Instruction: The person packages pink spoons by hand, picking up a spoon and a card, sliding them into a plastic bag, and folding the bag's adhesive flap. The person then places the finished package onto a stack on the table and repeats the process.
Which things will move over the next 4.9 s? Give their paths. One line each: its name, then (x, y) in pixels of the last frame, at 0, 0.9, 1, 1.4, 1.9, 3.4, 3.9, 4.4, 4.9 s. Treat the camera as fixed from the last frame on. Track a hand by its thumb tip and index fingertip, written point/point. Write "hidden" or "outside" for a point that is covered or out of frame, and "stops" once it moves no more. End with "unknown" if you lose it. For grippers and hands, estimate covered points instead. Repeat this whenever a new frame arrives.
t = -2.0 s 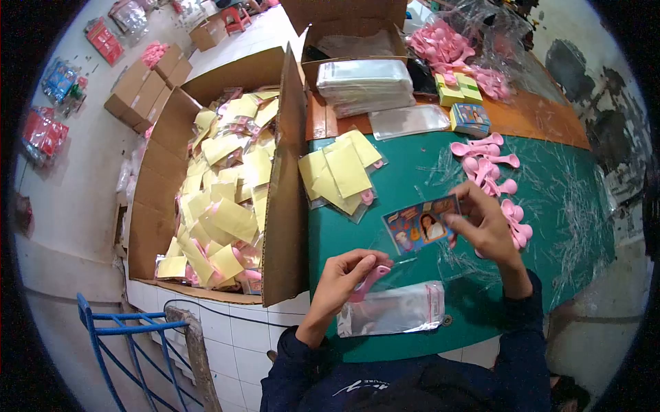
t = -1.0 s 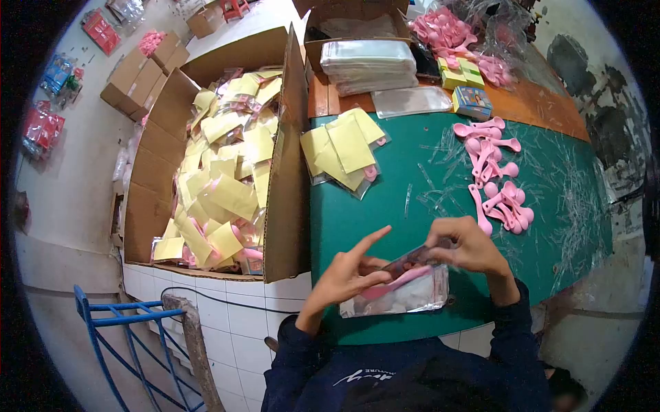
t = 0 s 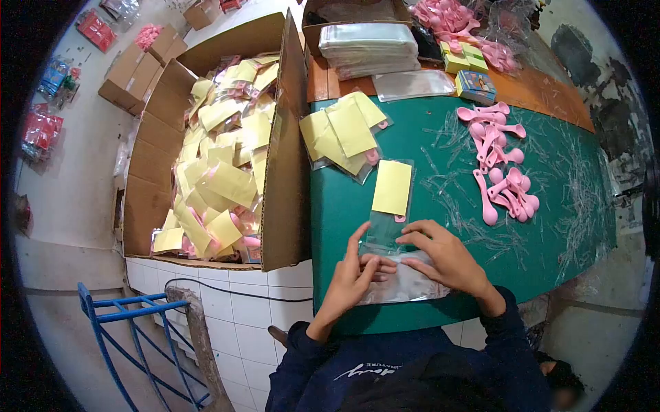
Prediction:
picture card with yellow back: (392, 187) (390, 195) (389, 200) (389, 201) (387, 204) (392, 228) (392, 230) (365, 149) (365, 149)
pink plastic spoon: (398, 201) hidden hidden hidden (396, 218) (405, 245) (404, 247) hidden hidden
clear plastic bag: (390, 204) (389, 207) (388, 210) (389, 211) (388, 215) (394, 232) (393, 234) (366, 153) (366, 153)
pink plastic spoon: (485, 198) (485, 198) (485, 198) (485, 198) (485, 198) (485, 198) (485, 198) (503, 203) (523, 208)
left hand: (378, 258)/(369, 228) (365, 239)/(360, 216) (369, 245)/(367, 218) (373, 250)/(365, 216) (377, 242)/(358, 207) (386, 262)/(380, 259) (385, 264)/(378, 242) (377, 198)/(372, 170) (414, 265)/(417, 248)
right hand: (408, 263)/(404, 242) (389, 257)/(391, 247) (389, 261)/(392, 249) (389, 269)/(391, 257) (402, 293)/(405, 281) (417, 249)/(421, 248) (417, 253)/(413, 234) (483, 184)/(489, 171) (528, 187)/(527, 171)

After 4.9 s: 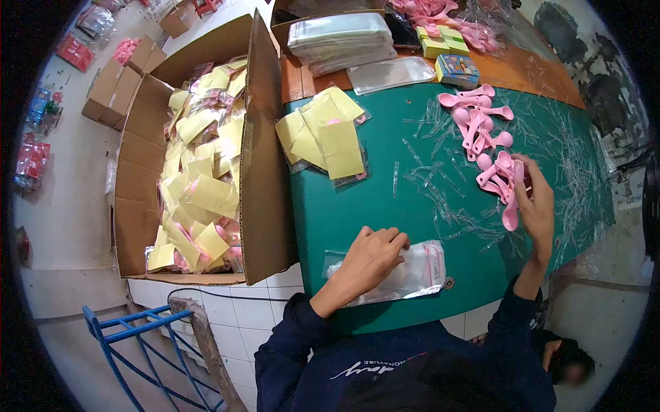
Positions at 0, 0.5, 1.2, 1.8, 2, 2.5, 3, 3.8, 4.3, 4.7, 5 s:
pink plastic spoon: (514, 198) (446, 220) (430, 229) (390, 250) (379, 241) (379, 230) (378, 245) (400, 251) (403, 240) (398, 219) (395, 203)
clear plastic bag: (371, 265) (373, 258) (381, 248) (397, 229) (384, 223) (377, 217) (380, 237) (399, 243) (405, 233) (390, 201) (389, 202)
picture card with yellow back: hidden hidden hidden hidden (467, 55) (454, 64) (429, 167) (414, 232) (399, 227) (388, 187) (388, 189)
left hand: (402, 263)/(405, 245) (391, 251)/(383, 235) (391, 240)/(393, 219) (389, 214)/(405, 217) (356, 207)/(383, 203) (350, 208)/(376, 201) (372, 209)/(392, 210) (383, 253)/(384, 210) (383, 242)/(384, 214) (368, 249)/(357, 220) (371, 253)/(363, 223)
right hand: (518, 175)/(516, 157) (469, 206)/(472, 190) (456, 216)/(462, 195) (427, 224)/(415, 213) (458, 89)/(424, 106) (463, 62)/(466, 54) (456, 160)/(452, 149) (426, 230)/(439, 224) (422, 227)/(427, 222) (398, 254)/(393, 230) (388, 267)/(389, 252)

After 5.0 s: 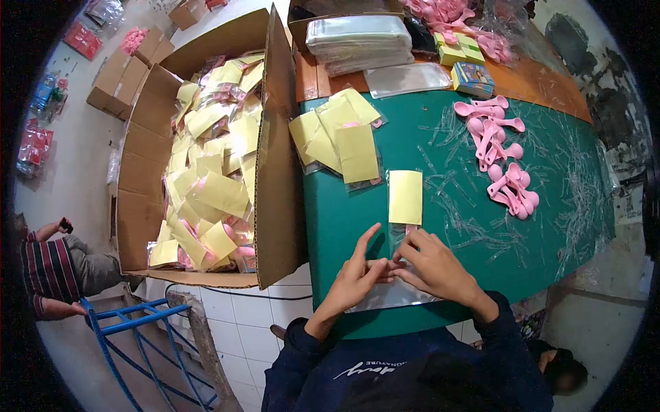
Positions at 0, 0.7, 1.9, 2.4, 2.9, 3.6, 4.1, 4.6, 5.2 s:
pink plastic spoon: (409, 211) (407, 227) (406, 245) (410, 251) (409, 252) (395, 196) (409, 193) stops
clear plastic bag: (405, 210) (401, 218) (398, 237) (401, 244) (399, 244) (378, 175) (401, 180) stops
picture card with yellow back: (405, 197) (404, 206) (397, 227) (399, 236) (397, 235) (376, 167) (404, 174) stops
pink plastic spoon: hidden hidden hidden hidden hidden hidden (525, 195) (465, 240) (452, 245)
clear plastic bag: hidden hidden hidden hidden hidden (403, 280) (400, 278) (404, 273) (407, 262)
left hand: (384, 260)/(376, 228) (383, 262)/(375, 232) (411, 302)/(421, 295) (396, 287)/(387, 281) (389, 274)/(382, 269) (366, 212)/(357, 179) (419, 270)/(417, 258) (415, 268)/(407, 253) (409, 262)/(412, 236)
right hand: (400, 274)/(402, 260) (493, 224)/(494, 218) (419, 272)/(421, 262) (422, 278)/(426, 271) (421, 261)/(427, 257) (506, 197)/(507, 185) (525, 175)/(529, 167) (482, 239)/(491, 216) (471, 239)/(479, 216)

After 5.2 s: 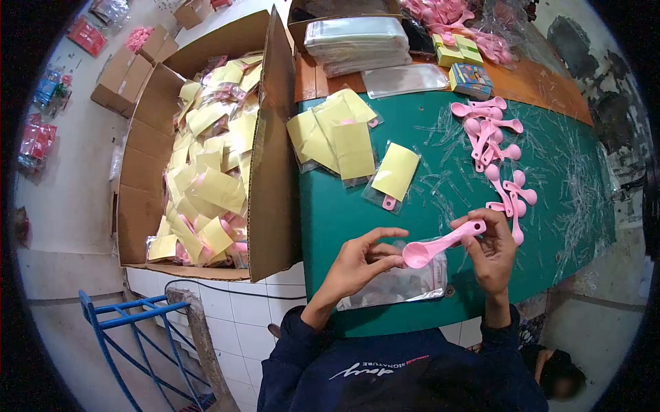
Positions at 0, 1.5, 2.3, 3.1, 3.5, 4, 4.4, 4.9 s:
pink plastic spoon: (443, 243) (411, 232) (360, 258) (378, 245) (394, 250) (408, 260) (383, 246) (384, 246)
clear plastic bag: (397, 259) (401, 247) (358, 260) (381, 241) (403, 250) (411, 252) (372, 247) (371, 248)
picture card with yellow back: hidden (485, 76) (468, 76) (424, 217) (418, 244) (402, 248) (366, 235) (367, 237)
left hand: (400, 260)/(404, 234) (395, 243)/(397, 214) (326, 248)/(348, 234) (385, 218)/(390, 216) (408, 243)/(399, 193) (376, 269)/(373, 222) (363, 273)/(350, 243) (362, 293)/(353, 261)
right hand: (462, 237)/(470, 214) (432, 224)/(429, 205) (481, 73)/(489, 79) (451, 212)/(445, 195) (423, 246)/(422, 240) (427, 249)/(429, 241) (402, 286)/(394, 260) (379, 309)/(379, 296)

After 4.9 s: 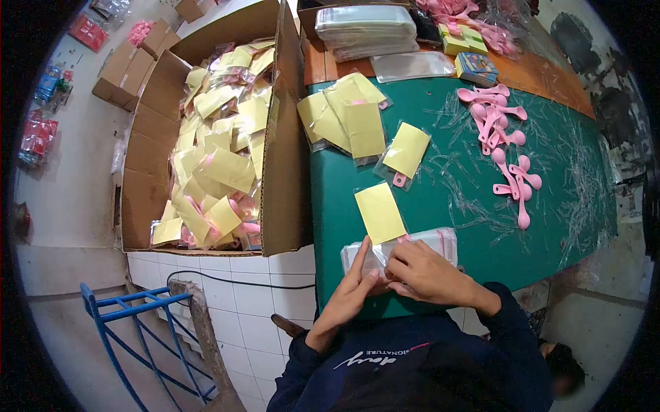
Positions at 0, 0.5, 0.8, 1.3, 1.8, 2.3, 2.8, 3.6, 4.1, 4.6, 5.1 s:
pink plastic spoon: (395, 225) (396, 231) (392, 231) (404, 234) (404, 238) (403, 240) (380, 146) (391, 135) stops
clear plastic bag: (384, 225) (384, 230) (382, 230) (393, 236) (391, 230) (389, 231) (367, 133) (387, 126) stops
picture card with yellow back: (381, 212) (382, 219) (380, 216) (390, 222) (389, 222) (388, 225) (365, 126) (389, 120) stops
pink plastic spoon: (522, 204) (522, 204) (522, 204) (522, 204) (522, 204) (522, 204) (523, 199) (491, 205) (463, 222) (436, 225) (397, 218)
clear plastic bag: hidden hidden hidden hidden hidden hidden (406, 254) (406, 253) (407, 249) (423, 228) (405, 205)
left hand: (375, 271)/(364, 239) (379, 261)/(370, 230) (379, 266)/(390, 258) (382, 276)/(384, 266) (390, 266)/(382, 260) (385, 265)/(377, 254) (363, 177)/(359, 147) (421, 237)/(418, 230) (413, 241)/(409, 230) (422, 222)/(427, 205) (387, 194)/(408, 195)
right hand: (393, 287)/(393, 273) (434, 302)/(433, 287) (520, 153)/(519, 141) (421, 261)/(423, 249) (418, 244)/(421, 243) (415, 246)/(411, 226) (521, 209)/(525, 198) (505, 209)/(514, 193) (491, 213)/(497, 200) (454, 210)/(465, 189) (482, 56)/(487, 61)

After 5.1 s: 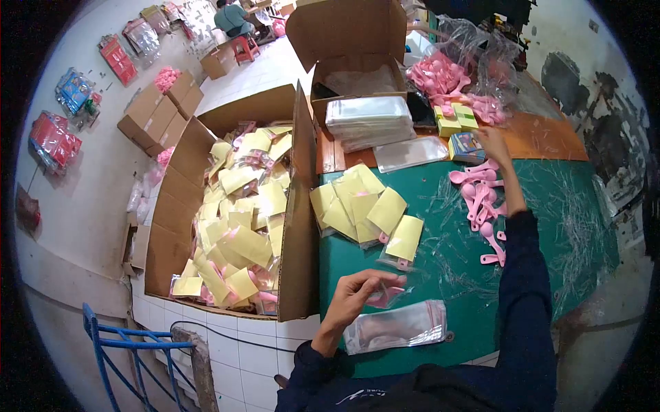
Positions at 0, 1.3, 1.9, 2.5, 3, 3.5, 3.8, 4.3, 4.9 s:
pink plastic spoon: (386, 296) (395, 310) (399, 311) (394, 307) (391, 293) (387, 282) (387, 297) (383, 296) (390, 308)
clear plastic bag: (390, 287) (399, 302) (406, 305) (403, 297) (378, 286) (378, 283) (377, 295) (374, 297) (380, 306)
picture card with yellow back: (467, 143) (409, 295) (410, 301) (396, 293) (370, 278) (371, 277) (371, 289) (369, 289) (376, 299)
left hand: (378, 278)/(395, 277) (399, 296)/(403, 272) (404, 301)/(405, 271) (375, 316)/(374, 277) (370, 319)/(359, 291) (377, 328)/(371, 299) (378, 321)/(370, 293) (374, 325)/(385, 322) (382, 340)/(378, 334)
right hand: (472, 135)/(477, 138) (425, 297)/(417, 286) (426, 301)/(416, 290) (425, 294)/(432, 290) (401, 326)/(393, 303) (396, 331)/(392, 320) (388, 342)/(386, 334) (492, 253)/(498, 228) (405, 328)/(407, 322)

